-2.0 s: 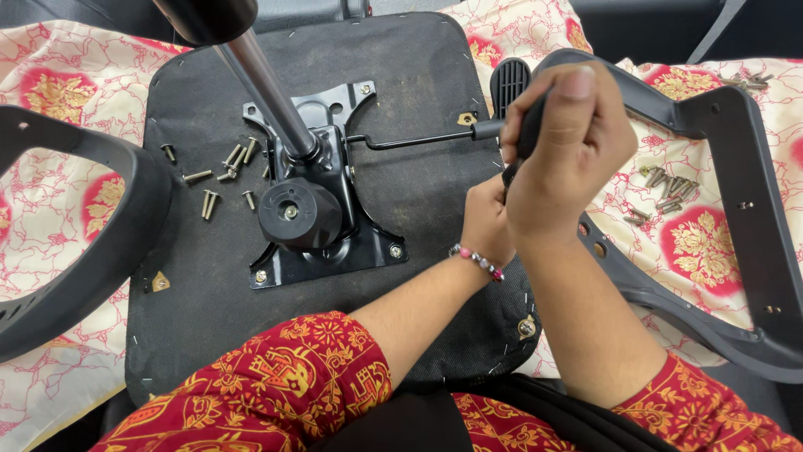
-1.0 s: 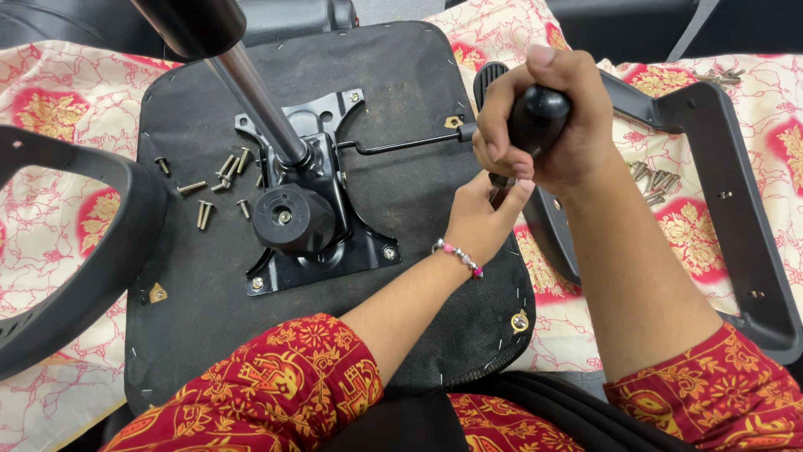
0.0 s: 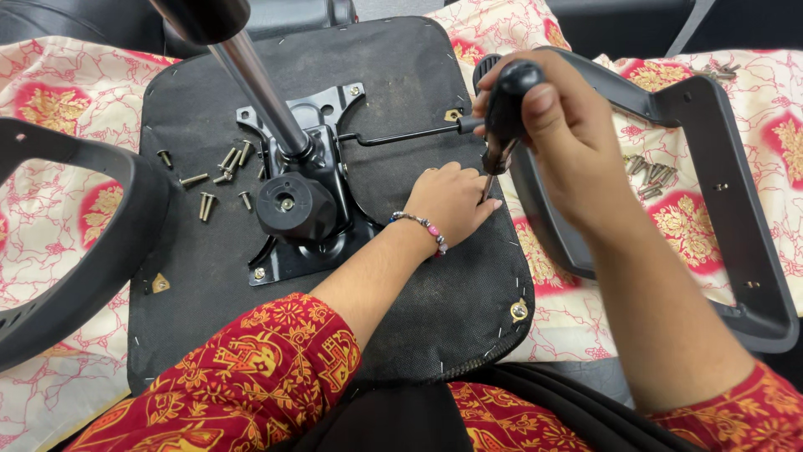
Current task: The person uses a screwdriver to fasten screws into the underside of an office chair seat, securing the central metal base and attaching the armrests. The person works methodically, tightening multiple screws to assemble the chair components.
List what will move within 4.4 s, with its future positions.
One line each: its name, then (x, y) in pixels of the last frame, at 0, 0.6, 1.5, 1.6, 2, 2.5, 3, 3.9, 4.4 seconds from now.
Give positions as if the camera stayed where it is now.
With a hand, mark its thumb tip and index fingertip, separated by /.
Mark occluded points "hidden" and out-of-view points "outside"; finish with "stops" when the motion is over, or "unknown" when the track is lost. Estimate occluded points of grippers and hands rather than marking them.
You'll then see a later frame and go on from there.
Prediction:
black-handled screwdriver: (502, 128) (493, 165) (490, 142) (497, 139) (531, 116) (527, 118) (524, 127) (484, 139) (469, 127)
left hand: (497, 205)/(481, 198) (497, 210)/(481, 206) (496, 212)/(477, 204) (509, 211)/(476, 200) (518, 175)/(505, 200) (511, 181)/(518, 187) (520, 171)/(512, 206) (438, 140)/(456, 109) (506, 101)/(504, 122)
right hand: (541, 91)/(497, 86) (482, 123)/(481, 115) (473, 120)/(457, 64) (486, 124)/(468, 83) (536, 125)/(523, 146) (505, 71)/(506, 109) (550, 156)/(473, 164) (448, 158)/(454, 155) (535, 122)/(461, 136)

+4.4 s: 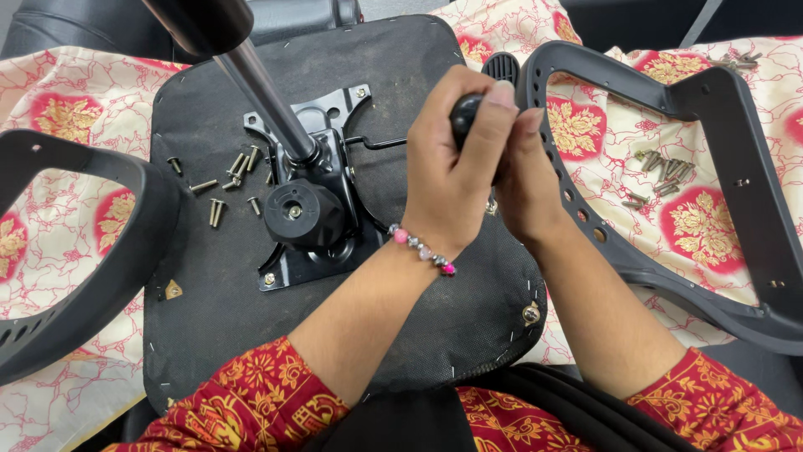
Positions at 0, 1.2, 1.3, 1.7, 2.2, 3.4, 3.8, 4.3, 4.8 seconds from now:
black-handled screwdriver: (469, 123) (515, 148) (536, 143) (524, 114) (561, 156) (570, 144) (573, 129) (678, 140) (685, 171)
left hand: (505, 96)/(504, 116) (561, 110)/(549, 142) (599, 92)/(584, 122) (572, 88)/(571, 112) (604, 109)/(577, 156) (602, 82)/(588, 153) (566, 70)/(574, 129) (508, 207)/(493, 191) (497, 198)/(493, 193)
right hand: (536, 116)/(462, 132) (504, 178)/(506, 167) (514, 167)/(516, 155) (505, 187)/(513, 168) (515, 185)/(527, 186) (507, 189)/(521, 184) (510, 178)/(519, 165) (608, 134)/(591, 140) (616, 151)/(603, 146)

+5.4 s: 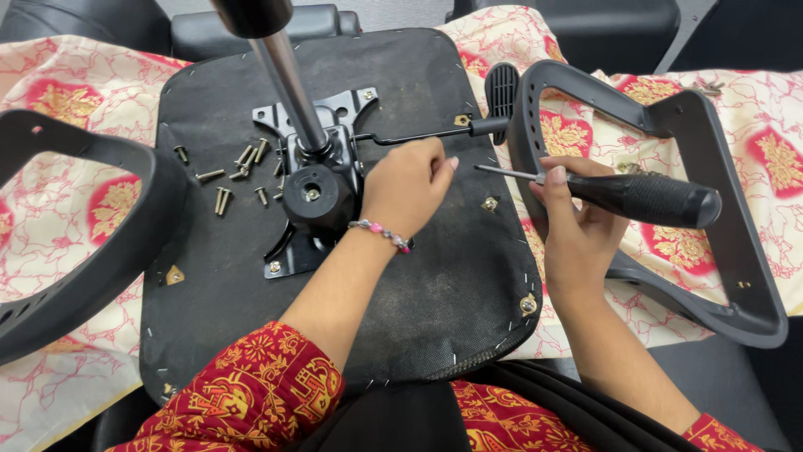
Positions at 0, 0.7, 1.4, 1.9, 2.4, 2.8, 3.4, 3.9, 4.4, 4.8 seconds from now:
black-handled screwdriver: (602, 190) (528, 232) (522, 204) (500, 225) (517, 226) (560, 214) (598, 197) (619, 111) (634, 66) (596, 119)
short metal screw: (262, 196) (262, 196) (262, 196) (262, 196) (247, 190) (344, 158) (483, 112) hidden hidden hidden
left hand: (452, 161)/(433, 170) (410, 96)/(402, 102) (232, 119)/(240, 127) (258, 204)/(253, 183) (258, 185)/(245, 181) (378, 175)/(373, 173) (486, 112)/(491, 97) (468, 55)/(469, 54) (473, 105)/(475, 101) (476, 103)/(477, 99)
right hand: (553, 171)/(552, 166) (487, 214)/(486, 191) (512, 182)/(491, 173) (491, 205)/(467, 203) (513, 206)/(487, 208) (521, 196)/(528, 188) (559, 174)/(555, 187) (588, 90)/(569, 126) (625, 36)/(585, 73) (591, 92)/(555, 130)

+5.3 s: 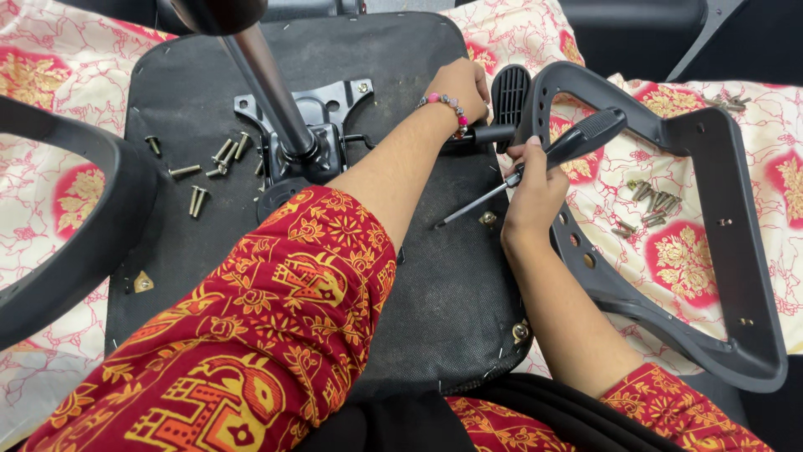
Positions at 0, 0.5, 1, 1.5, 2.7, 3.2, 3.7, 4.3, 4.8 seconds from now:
black-handled screwdriver: (542, 161) (513, 155) (516, 160) (516, 162) (529, 164) (540, 158) (552, 165) (630, 125) (615, 68)
left hand: (481, 113)/(481, 103) (479, 115)/(478, 105) (482, 106)/(485, 108) (487, 98)/(487, 103) (481, 120)/(486, 114) (494, 99)/(479, 103) (466, 108)/(471, 106) (468, 101)/(470, 102) (463, 107)/(475, 108)
right hand: (538, 139)/(508, 158) (506, 134)/(479, 166) (508, 142)/(482, 174) (507, 146)/(487, 174) (527, 142)/(502, 171) (535, 135)/(515, 159) (550, 147)/(540, 156) (648, 98)/(593, 118) (564, 70)/(598, 46)

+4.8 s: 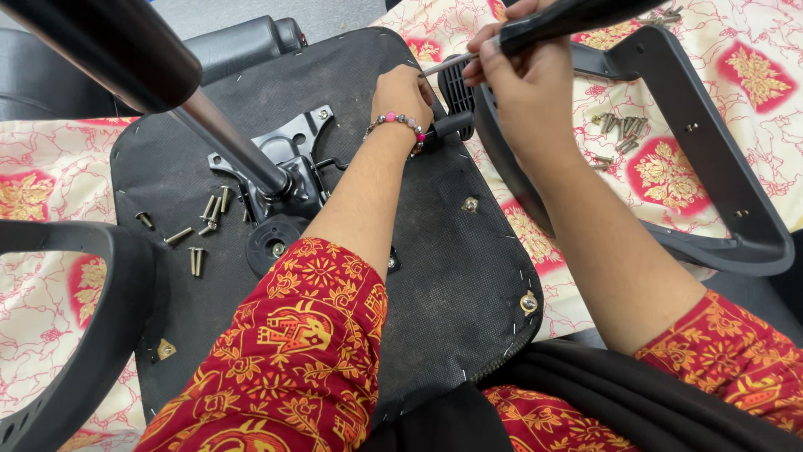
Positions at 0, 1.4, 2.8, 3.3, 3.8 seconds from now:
black-handled screwdriver: (533, 30) (487, 62) (451, 40) (445, 25) (425, 15)
left hand: (416, 105)/(427, 103) (428, 122)/(425, 106) stops
right hand: (488, 45)/(512, 15) (444, 81)/(458, 63) (435, 68)/(452, 43) (416, 52)/(437, 33) (406, 30)/(420, 20)

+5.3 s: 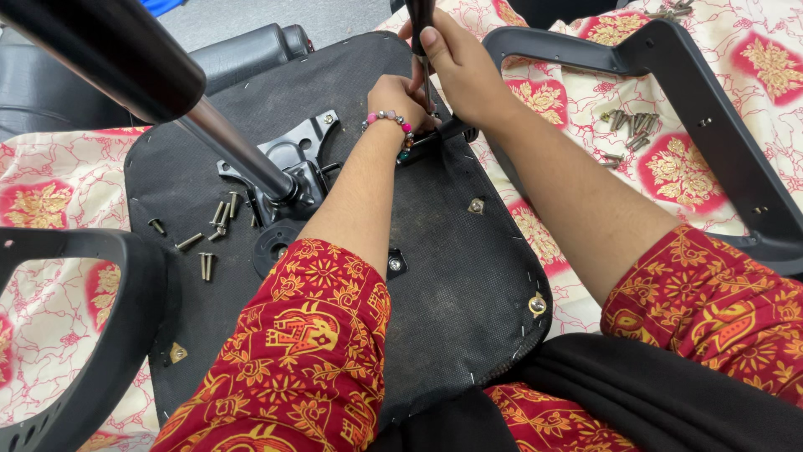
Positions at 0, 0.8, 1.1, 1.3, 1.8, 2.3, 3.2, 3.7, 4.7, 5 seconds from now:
black-handled screwdriver: (420, 28) (490, 67) (471, 171) (463, 176) (454, 179) (452, 178) (461, 30) (431, 32) (441, 23) (430, 25)
right hand: (421, 29)/(405, 35) (446, 73)/(457, 66) (433, 149)/(441, 130) (425, 156)/(437, 127) (419, 157)/(441, 130) (418, 159)/(440, 135) (430, 61)/(440, 40) (412, 46)/(423, 21) (421, 28)/outside (423, 50)/(420, 10)

